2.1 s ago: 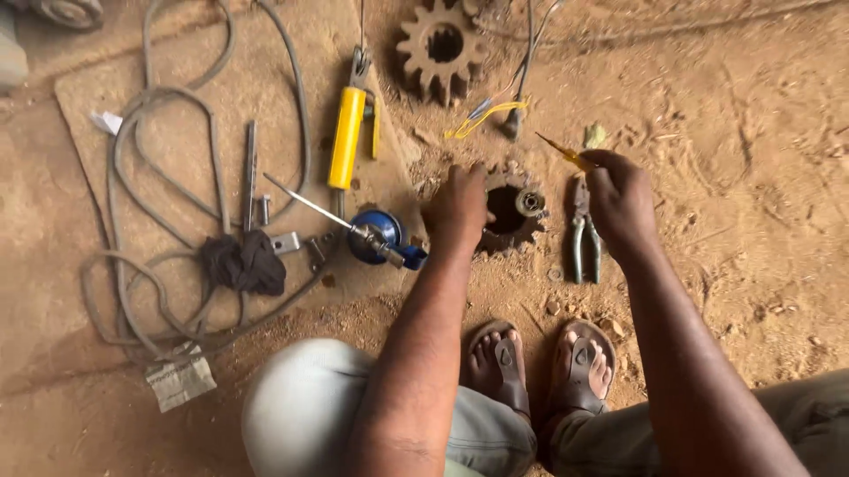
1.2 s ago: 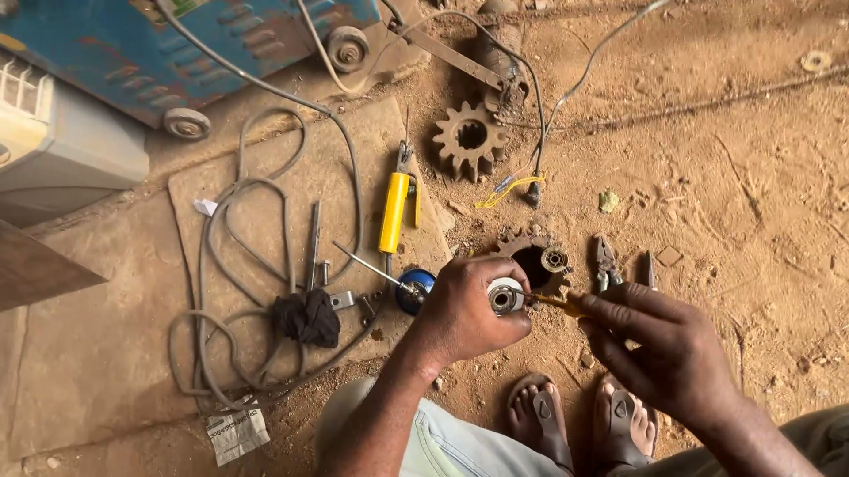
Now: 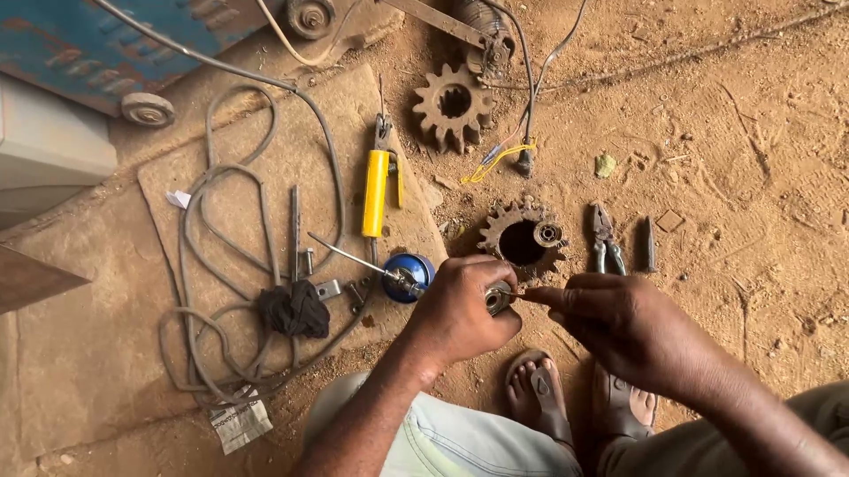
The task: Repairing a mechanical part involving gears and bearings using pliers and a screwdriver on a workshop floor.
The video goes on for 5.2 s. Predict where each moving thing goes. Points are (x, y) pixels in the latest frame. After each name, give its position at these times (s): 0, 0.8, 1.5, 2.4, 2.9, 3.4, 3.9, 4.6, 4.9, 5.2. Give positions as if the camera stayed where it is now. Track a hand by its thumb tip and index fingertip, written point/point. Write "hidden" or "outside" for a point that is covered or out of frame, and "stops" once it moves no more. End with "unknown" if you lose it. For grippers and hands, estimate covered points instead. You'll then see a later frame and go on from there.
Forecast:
round metal bearing wheel: (497, 299) (487, 287) (478, 307) (464, 279) (477, 301) (462, 279) (467, 285) (478, 295) stops
small yellow screwdriver: (520, 295) (516, 293) (504, 325) (486, 304) (497, 315) (485, 299) (493, 316) (504, 316) (515, 308) (510, 304)
left hand: (511, 308)/(513, 286) (471, 252)/(497, 255) (475, 264)/(500, 294) (450, 242)/(476, 265) (474, 261)/(493, 286) (447, 243)/(474, 269) (451, 246)/(471, 261) (471, 257)/(497, 282) stops
right hand: (557, 321)/(526, 289) (545, 346)/(523, 298) (546, 374)/(520, 332) (517, 365)/(499, 314) (556, 368)/(516, 321) (503, 343)/(495, 312) (514, 352)/(513, 321) (534, 358)/(523, 325) (539, 347)/(529, 318) (534, 374)/(517, 317)

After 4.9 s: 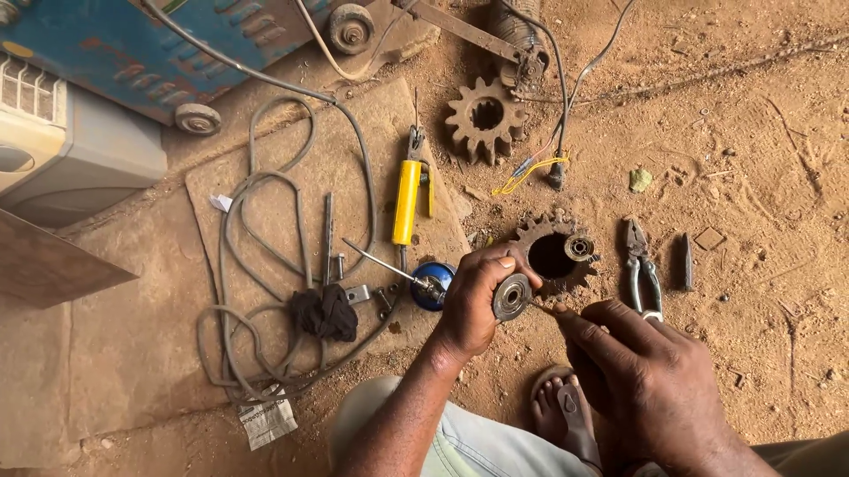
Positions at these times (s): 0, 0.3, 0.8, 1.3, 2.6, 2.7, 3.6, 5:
round metal bearing wheel: (512, 297) (516, 296) (507, 300) (516, 225) (548, 233) (549, 231) (551, 232) (556, 240)
small yellow screwdriver: (548, 310) (542, 307) (537, 308) (626, 222) hidden hidden (551, 206) (567, 210)
green-handled pliers: (641, 266) (641, 266) (641, 266) (641, 266) (641, 266) (641, 266) (641, 266) (589, 180)
left hand: (504, 258)/(529, 284) (507, 261)/(532, 284) (501, 263)/(524, 289) (537, 228)/(529, 215) (550, 223)/(557, 211) (555, 223)/(558, 209) (544, 224)/(553, 208) (556, 231)/(563, 216)
right hand: (572, 349)/(562, 320) (565, 377)/(549, 320) (560, 334)/(551, 308) (643, 239)/(639, 217) (565, 212)/(550, 199) (564, 215)/(553, 202) (661, 313)/(690, 262) (633, 189)/(616, 174)

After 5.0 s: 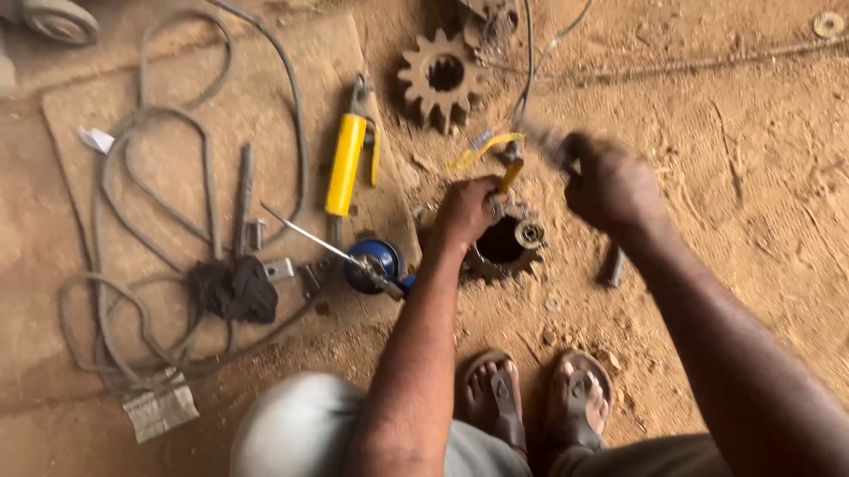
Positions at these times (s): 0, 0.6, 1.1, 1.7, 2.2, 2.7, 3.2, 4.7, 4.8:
round metal bearing wheel: (494, 209) (486, 215) (479, 220) (478, 220) (479, 225) (478, 221) (469, 213) (501, 176) (502, 180)
small yellow screwdriver: (509, 178) (510, 166) (500, 176) (499, 174) (500, 178) (499, 172) hidden (546, 195) (543, 194)
green-handled pliers: (557, 150) (590, 128) (598, 172) (577, 136) (542, 168) (580, 200) hidden hidden outside
left hand: (495, 199)/(505, 183) (490, 198)/(501, 185) (489, 202)/(491, 188) (484, 203)/(492, 191) (490, 202)/(493, 195) (489, 200)/(488, 192) (485, 230)/(454, 199) (477, 138)/(516, 150) (476, 144)/(516, 153)
right hand: (585, 164)/(569, 144) (592, 174)/(584, 153) (589, 216)/(600, 192) (573, 175)/(566, 132) (570, 180)/(551, 160) (582, 234)/(589, 224) (505, 199)/(497, 193) (558, 223)/(558, 212) (558, 222)/(558, 208)

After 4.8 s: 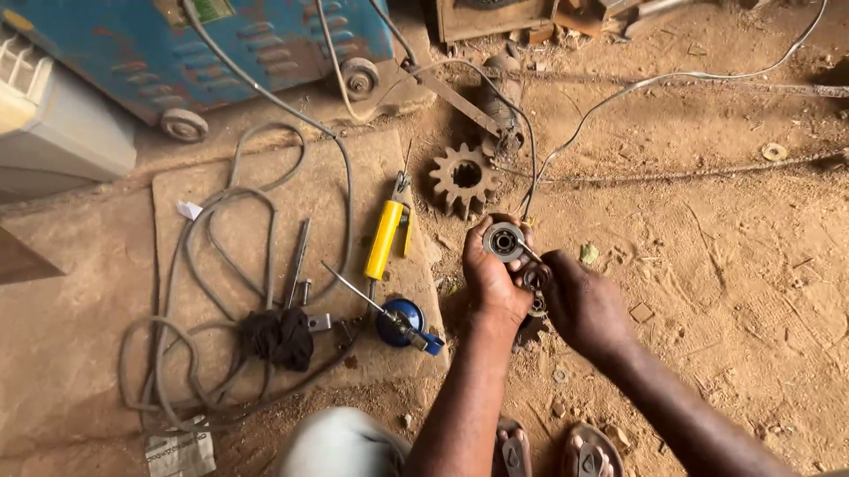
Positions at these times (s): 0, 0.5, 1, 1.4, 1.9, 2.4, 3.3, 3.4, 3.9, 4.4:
round metal bearing wheel: (503, 241) (497, 245) (394, 211) (276, 253) (304, 248) (407, 255) (433, 252) (434, 252) (430, 249) (424, 248)
small yellow screwdriver: (533, 254) (552, 253) (455, 270) (406, 278) (408, 277) hidden hidden hidden hidden hidden
blue oil can with long spout: (401, 322) (401, 322) (401, 322) (401, 322) (411, 321) (544, 324) (536, 320) stops
small bearing seal ring: (533, 278) hidden hidden hidden (391, 289) hidden hidden hidden hidden hidden
left hand: (484, 217)/(511, 223) (474, 224)/(501, 229) (367, 190)/(396, 191) (246, 248)/(273, 244) (287, 225)/(306, 230) (395, 228)/(410, 237) (422, 232)/(433, 236) (423, 231)/(435, 236) (419, 227)/(433, 233) (414, 228)/(427, 232)
right hand: (545, 273)/(545, 266) (557, 272)/(538, 265) (481, 295)/(484, 291) (435, 286)/(438, 288) (442, 326)/(442, 321) (596, 307)/(588, 324) (577, 310)/(575, 325) (577, 310)/(574, 325) (576, 311)/(577, 331) (578, 312)/(574, 333)

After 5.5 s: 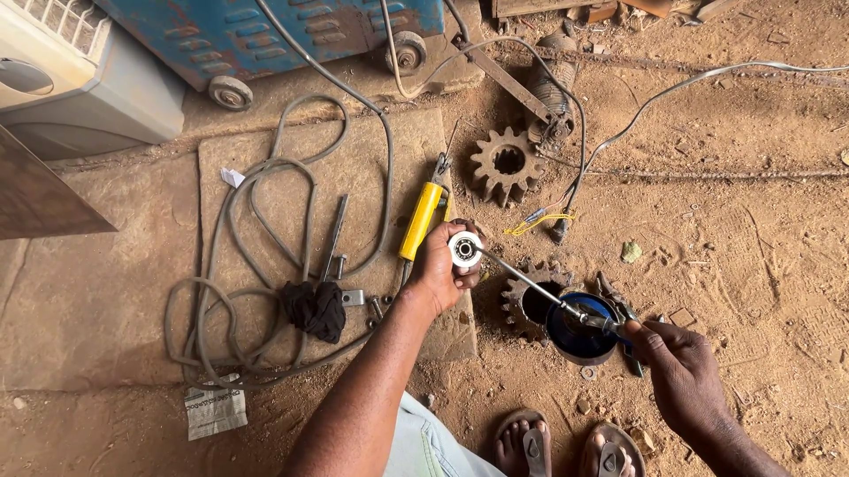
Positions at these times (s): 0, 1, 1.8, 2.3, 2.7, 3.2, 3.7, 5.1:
round metal bearing wheel: (464, 249) (474, 252) (469, 251) (476, 256) (469, 251) (472, 256) (470, 254) (440, 229)
left hand: (459, 226)/(472, 234) (471, 230)/(484, 238) (465, 229)/(478, 237) (473, 233)/(485, 244) (465, 228)/(478, 237) (468, 233)/(481, 244) (467, 231)/(479, 240) (431, 206)/(446, 212)
right hand: (634, 326)/(619, 349) (630, 324)/(626, 350) (640, 327)/(630, 338) (633, 326)/(626, 348) (641, 330)/(625, 346) (645, 327)/(631, 334) (635, 331)/(628, 340) (643, 342)/(628, 353)

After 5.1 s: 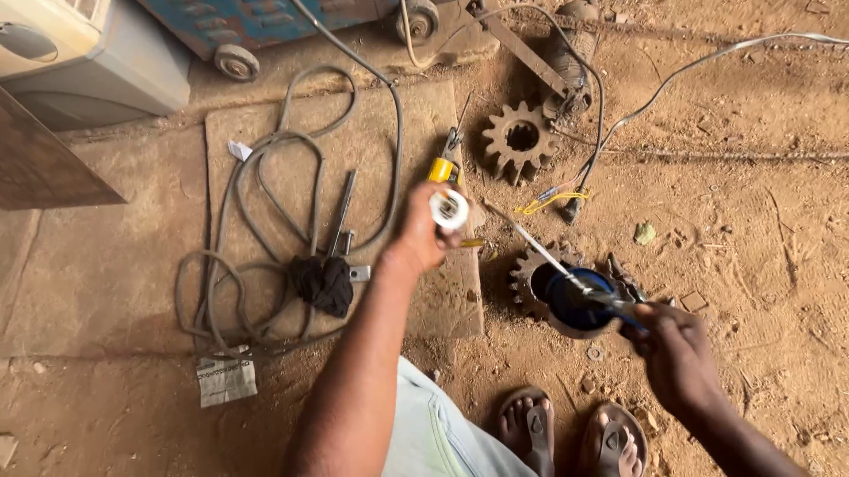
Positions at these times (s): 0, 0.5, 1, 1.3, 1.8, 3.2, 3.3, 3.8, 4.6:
round metal bearing wheel: (448, 208) (440, 223) (511, 247) (518, 261) (523, 262) (522, 278) stops
blue oil can with long spout: (581, 302) (436, 323) (435, 307) stops
left hand: (440, 184)/(456, 190) (432, 194)/(448, 203) (501, 220)/(518, 226) (503, 227)/(517, 235) (467, 181)/(462, 177) (477, 183)/(475, 184) (479, 181)/(477, 182) (471, 177)/(469, 179) (476, 192)/(475, 195)
right hand: (653, 326)/(637, 338) (466, 342)/(464, 339) (500, 275)/(514, 215) (513, 284)/(527, 239) (516, 274)/(527, 263) (512, 289)/(530, 262) (511, 285)/(530, 250) (511, 288)/(529, 262) (517, 290)/(527, 265)

